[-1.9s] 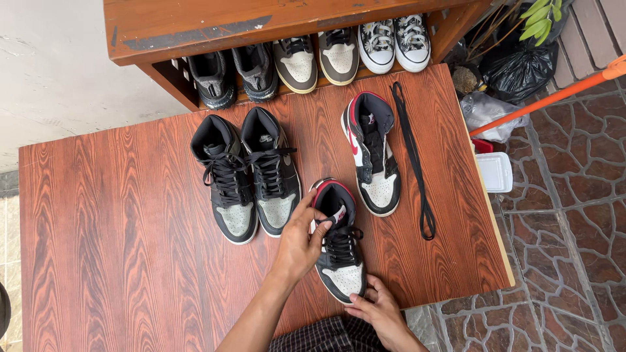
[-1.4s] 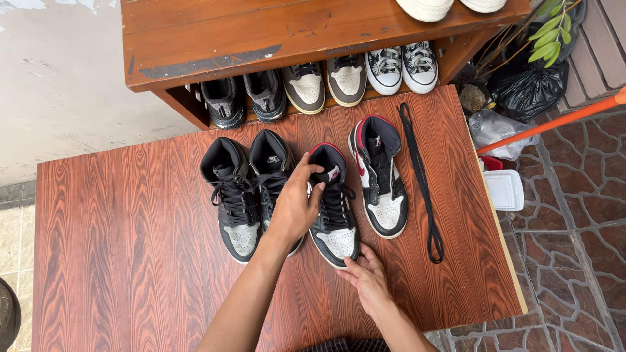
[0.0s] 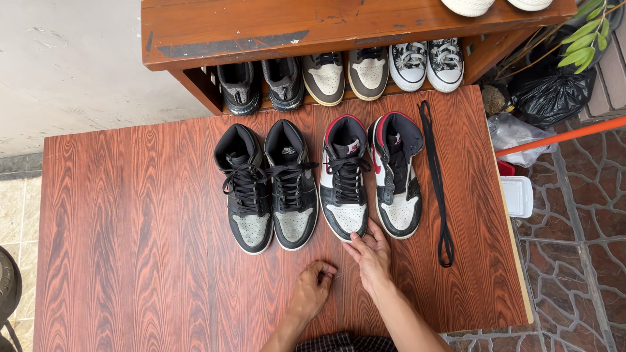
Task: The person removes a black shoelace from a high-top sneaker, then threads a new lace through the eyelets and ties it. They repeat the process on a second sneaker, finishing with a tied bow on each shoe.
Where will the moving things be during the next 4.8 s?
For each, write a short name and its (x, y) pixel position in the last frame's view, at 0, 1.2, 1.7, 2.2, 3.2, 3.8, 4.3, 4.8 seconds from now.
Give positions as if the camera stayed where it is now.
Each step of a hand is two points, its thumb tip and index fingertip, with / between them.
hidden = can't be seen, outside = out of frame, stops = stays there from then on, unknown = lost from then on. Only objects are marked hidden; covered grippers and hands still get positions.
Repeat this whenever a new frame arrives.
left hand: (329, 274)/(332, 270) (330, 273)/(332, 271) (330, 272)/(332, 271) (330, 271)/(332, 269) (329, 271)/(332, 270) (339, 271)/(339, 276) outside (369, 328)/(382, 309)
right hand: (352, 233)/(365, 217) (352, 227)/(365, 210) (352, 231)/(364, 212) (354, 228)/(367, 216) (355, 225)/(364, 215) (367, 247)/(362, 244) (358, 223)/(357, 223) (359, 227)/(358, 226)

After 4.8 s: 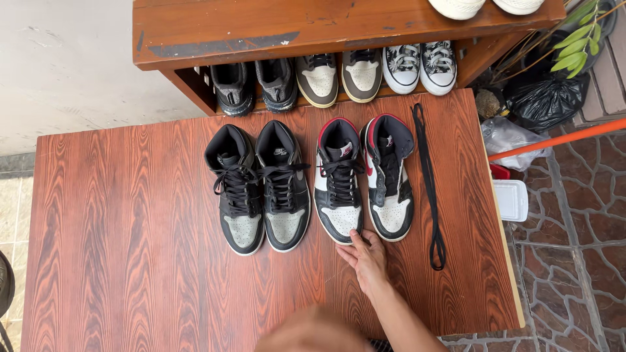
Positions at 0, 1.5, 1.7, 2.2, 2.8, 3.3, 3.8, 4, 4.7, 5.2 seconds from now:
unlaced black, white and red high-top sneaker: (389, 177) (389, 177) (389, 177) (389, 177) (389, 177) (389, 177) (389, 177) (389, 177) (390, 179) (460, 242)
left hand: (356, 335)/(369, 315) (324, 234)/(320, 230) (324, 185)/(324, 174) (331, 154)/(332, 145) (336, 145)/(338, 139) (318, 189)/(321, 185) (320, 284)/(324, 280) (319, 283)/(323, 280) (317, 285)/(320, 283) (328, 290)/(332, 283)
right hand: (353, 233)/(354, 232) (357, 232)/(370, 217) (350, 189)/(352, 175) (342, 164)/(346, 161) (344, 160)/(346, 155) (360, 236)/(366, 224) (353, 232)/(355, 230) (352, 232)/(354, 230) (390, 228)/(382, 231) (517, 281)/(511, 279)

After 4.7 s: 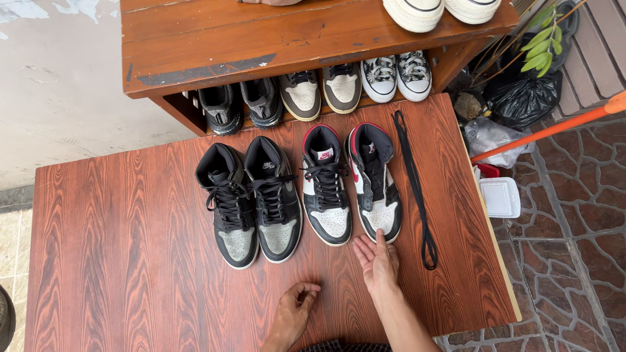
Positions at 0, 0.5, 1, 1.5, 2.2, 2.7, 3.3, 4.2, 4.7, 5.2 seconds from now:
unlaced black, white and red high-top sneaker: (375, 182) (443, 235) (389, 322) (407, 312) stops
black shoelace: (416, 189) (416, 189) (416, 189) (420, 192) (444, 289) (462, 289) (485, 307) (466, 289) (452, 277) (450, 277)
left hand: (313, 292)/(317, 290) (322, 295)/(326, 288) outside/(364, 308) (405, 336)/(376, 296) (305, 287)/(316, 297) (386, 320)/(401, 319) outside (436, 344)/(422, 331) (386, 317)/(375, 322) (390, 315)/(384, 320)
right hand: (380, 229)/(373, 233) (503, 268)/(498, 267) (418, 254)/(412, 256) (431, 249)/(435, 250) (487, 286)/(485, 281) outside/(389, 323) outside/(435, 342) (439, 314)/(432, 315) (469, 271)/(469, 236) (446, 274)/(448, 284)

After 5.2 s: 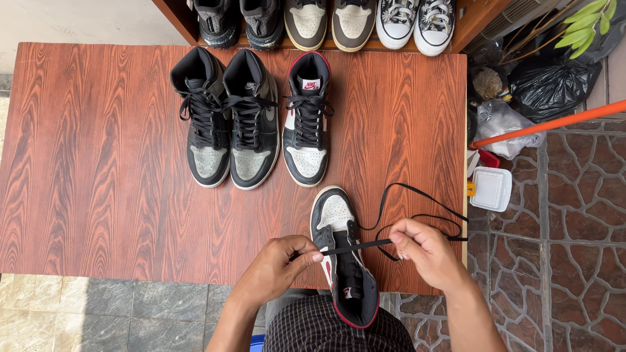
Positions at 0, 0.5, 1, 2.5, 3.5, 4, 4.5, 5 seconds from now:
black shoelace: (389, 232) (387, 223) (400, 217) (396, 212) (405, 213) (407, 217) stops
left hand: (322, 255)/(316, 260) (309, 232)/(310, 235) (322, 240)/(328, 240) (338, 248)/(318, 223) (332, 247)/(322, 219) (329, 248)/(323, 221) (333, 247)/(328, 222) (333, 244)/(330, 222)
right hand: (393, 236)/(393, 246) (419, 218)/(415, 229) (348, 246)/(345, 222) (331, 220)/(320, 213) (336, 233)/(333, 219) (348, 239)/(348, 236) (340, 235)/(341, 222) (342, 242)/(341, 239)

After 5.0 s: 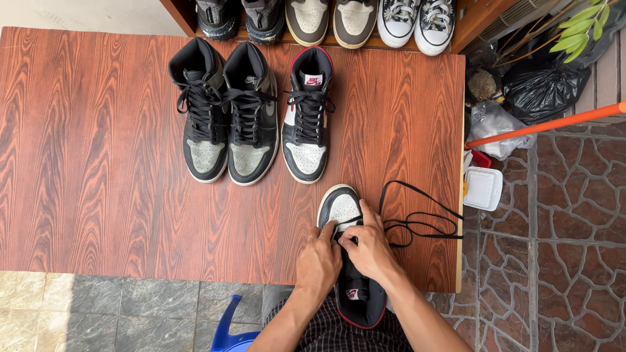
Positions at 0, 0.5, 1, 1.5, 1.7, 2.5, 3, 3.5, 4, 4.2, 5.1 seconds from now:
black shoelace: (406, 219) (408, 226) (402, 222) (404, 218) (403, 214) (395, 216) (339, 229) (314, 220) (267, 227) (296, 233) (284, 228)
left hand: (334, 243)/(331, 221) (332, 242)/(328, 221) (336, 241)/(328, 219) (337, 230)/(337, 220) (336, 223)/(332, 230) (360, 243)/(359, 234) (263, 225)/(257, 204) (233, 212)/(234, 218) (336, 242)/(333, 249) (285, 231)/(282, 241) (229, 224)/(225, 226)
right hand: (342, 241)/(342, 238) (477, 286)/(479, 291) (422, 243)/(430, 233) (341, 227)/(344, 227) (354, 223)/(361, 231) (356, 235)/(362, 241) (378, 235)/(385, 247) (395, 223)/(399, 236) (353, 240)/(359, 243) (376, 236)/(378, 240) (397, 231)/(400, 239)

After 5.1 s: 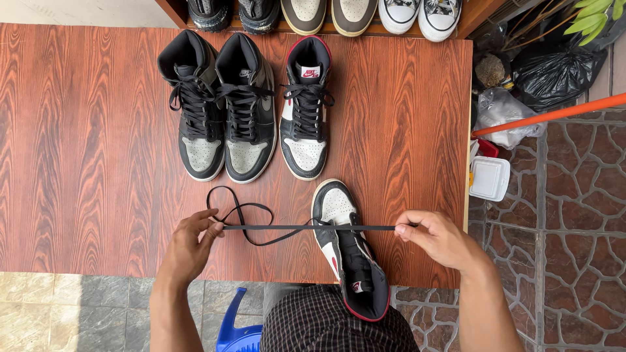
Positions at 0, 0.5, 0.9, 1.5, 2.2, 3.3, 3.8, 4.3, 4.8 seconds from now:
black shoelace: (279, 227) (257, 229) (255, 226) (256, 224) (257, 225) (259, 224) (269, 228) (285, 232) (270, 228)
left hand: (223, 224)/(220, 226) (347, 247)/(343, 245) (348, 244)/(347, 242) (352, 226)/(351, 220) (347, 240)/(347, 231) (338, 225)/(333, 221) (273, 270)/(280, 260) (253, 316)/(251, 300) (344, 222)/(337, 209)
right hand: (396, 228)/(399, 236) (359, 246)/(358, 243) (363, 241)/(359, 238) (367, 228)/(360, 213) (358, 217)/(354, 210) (350, 237)/(352, 219) (358, 223)/(360, 212) (365, 230)/(369, 222) (355, 211)/(359, 207)

